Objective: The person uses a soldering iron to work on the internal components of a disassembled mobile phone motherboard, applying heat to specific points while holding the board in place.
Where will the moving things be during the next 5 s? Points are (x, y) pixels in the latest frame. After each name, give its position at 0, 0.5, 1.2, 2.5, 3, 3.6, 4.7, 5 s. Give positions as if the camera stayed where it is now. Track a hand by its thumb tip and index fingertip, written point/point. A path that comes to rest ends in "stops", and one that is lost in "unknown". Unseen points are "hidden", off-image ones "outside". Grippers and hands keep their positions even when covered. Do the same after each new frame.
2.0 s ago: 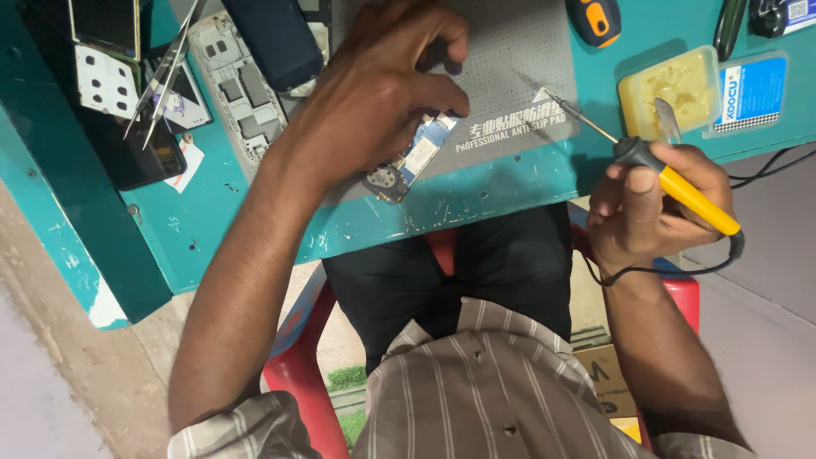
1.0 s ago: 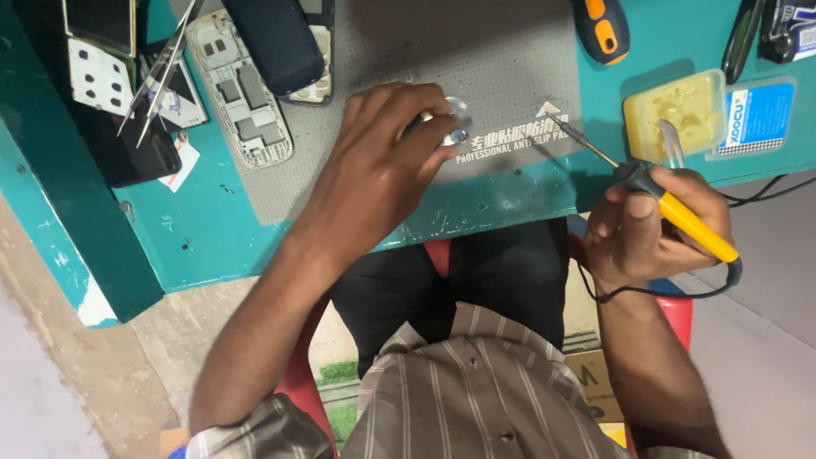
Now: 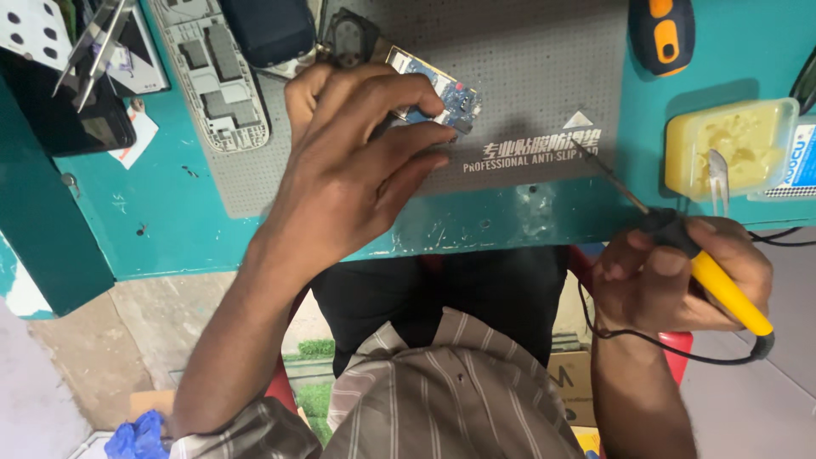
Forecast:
yellow-handled soldering iron: (673, 235) (669, 233) (667, 238) (669, 247) (660, 253) (632, 257) (692, 238) (691, 236)
blue phone motherboard: (408, 79) (407, 74) (414, 87) (421, 93) (425, 101) (408, 137) (402, 74) (411, 86)
left hand: (443, 167)/(442, 140) (433, 159)/(442, 145) (476, 172)/(455, 146) (461, 172)/(455, 156) (458, 181)/(458, 173) (457, 205)/(458, 193) (480, 163)/(470, 165) (440, 143)/(463, 99)
right hand: (678, 258)/(705, 238) (665, 248)/(691, 232) (668, 250)/(687, 232) (671, 256)/(693, 236) (660, 265)/(674, 246) (627, 264)/(643, 242) (692, 257)/(707, 222) (686, 255)/(707, 225)

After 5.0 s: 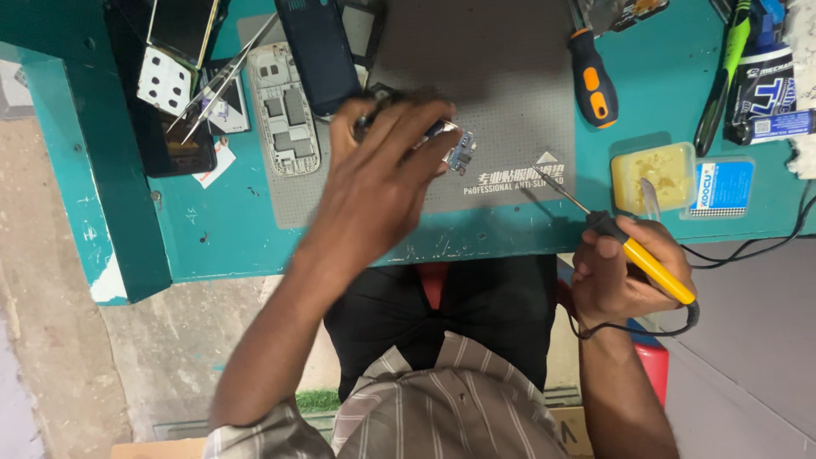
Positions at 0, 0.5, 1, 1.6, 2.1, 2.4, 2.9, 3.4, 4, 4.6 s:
yellow-handled soldering iron: (612, 232) (593, 225) (541, 232) (543, 229) (540, 229) stops
blue phone motherboard: (423, 131) (427, 158) (436, 164) stops
left hand: (441, 166)/(455, 138) (449, 176)/(431, 126) (448, 193)/(429, 144) (443, 187)/(427, 154) (444, 188)/(426, 159) (444, 192)/(425, 162) stops
right hand: (609, 243)/(624, 226) (584, 230)/(610, 217) (540, 232)/(559, 225) (543, 231)/(554, 214) (541, 233)/(552, 216) (541, 233)/(550, 211) (539, 236)/(545, 209) (538, 235)/(543, 208) (535, 232)/(544, 209) (538, 238)/(544, 210)

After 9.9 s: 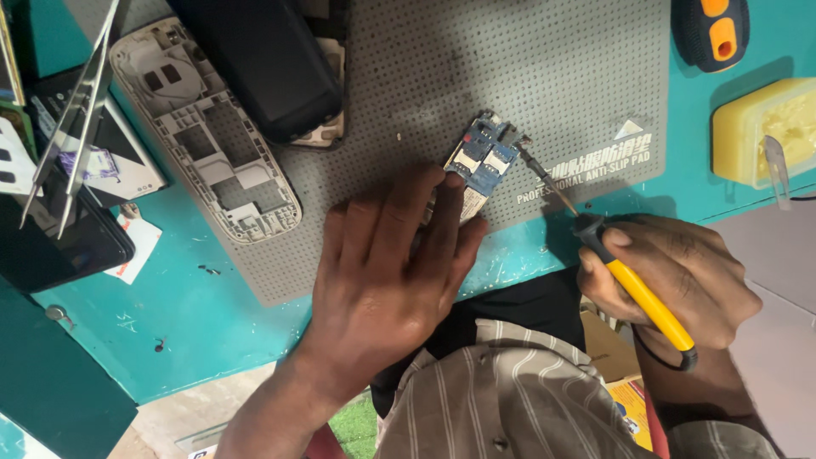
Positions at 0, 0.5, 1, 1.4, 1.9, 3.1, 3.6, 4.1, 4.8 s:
yellow-handled soldering iron: (594, 241) (592, 240) (591, 241) (592, 241) (592, 240) (804, 202) (792, 221) outside (742, 212)
blue phone motherboard: (465, 185) (463, 186) (463, 187) (464, 186) (464, 186) hidden (465, 216) (482, 185) (515, 181)
left hand: (476, 230)/(443, 193) (477, 233)/(445, 194) (476, 231)/(444, 196) (476, 233)/(444, 196) (475, 231)/(444, 197) (513, 154)/(506, 164) (517, 98)/(504, 112) (455, 66)/(438, 80) (427, 168)/(428, 175)
right hand: (592, 246)/(619, 236) (590, 246)/(614, 237) (590, 246)/(615, 235) (590, 247)/(615, 236) (590, 247)/(615, 239) (815, 256)/(770, 230) outside outside (733, 225)/(755, 199)

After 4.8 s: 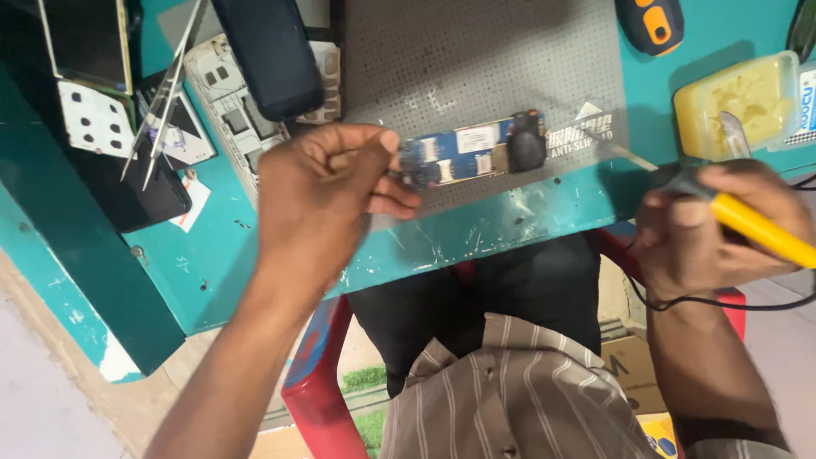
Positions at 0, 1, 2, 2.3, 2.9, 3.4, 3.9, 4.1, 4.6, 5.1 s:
yellow-handled soldering iron: (695, 190) (558, 200) stops
blue phone motherboard: (469, 152) (512, 158) stops
left hand: (394, 136)/(402, 148) (410, 163)/(408, 138) stops
right hand: (684, 201)/(709, 179) (540, 196)/(568, 181) (538, 198)/(575, 183) stops

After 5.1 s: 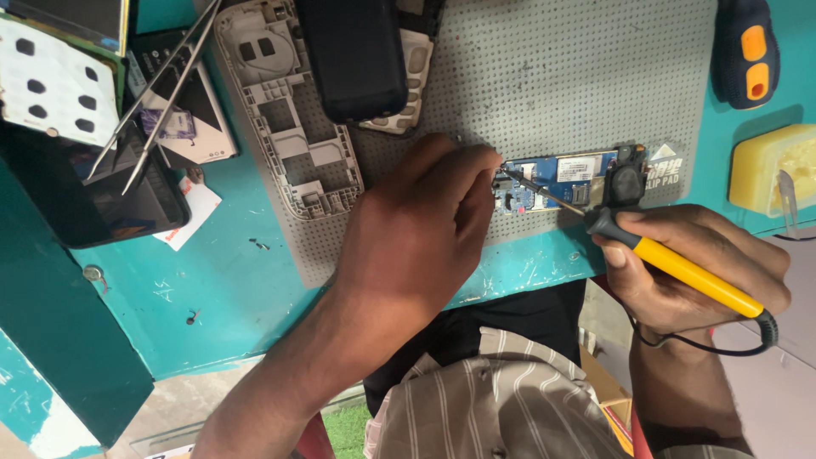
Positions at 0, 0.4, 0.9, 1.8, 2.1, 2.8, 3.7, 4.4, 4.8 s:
yellow-handled soldering iron: (617, 232) (616, 232) (617, 233) (616, 232) (616, 232) (616, 235) (645, 207) (634, 162) (626, 181)
blue phone motherboard: (565, 180) (565, 180) (565, 181) (565, 181) (566, 181) (565, 183) (546, 165) stops
left hand: (484, 182)/(493, 160) (482, 183)/(492, 162) (483, 184)/(492, 165) (482, 188)/(491, 165) (482, 186)/(493, 163) (478, 191)/(489, 169) (257, 319)/(247, 305) (244, 335)/(229, 337) (146, 365)/(116, 363)
right hand: (603, 237)/(634, 217) (603, 241)/(635, 218) (603, 241)/(636, 219) (602, 241)/(637, 217) (599, 240)/(634, 219) (600, 244)/(635, 218) (633, 212)/(648, 197) (642, 193)/(632, 174) (625, 206)/(638, 174)

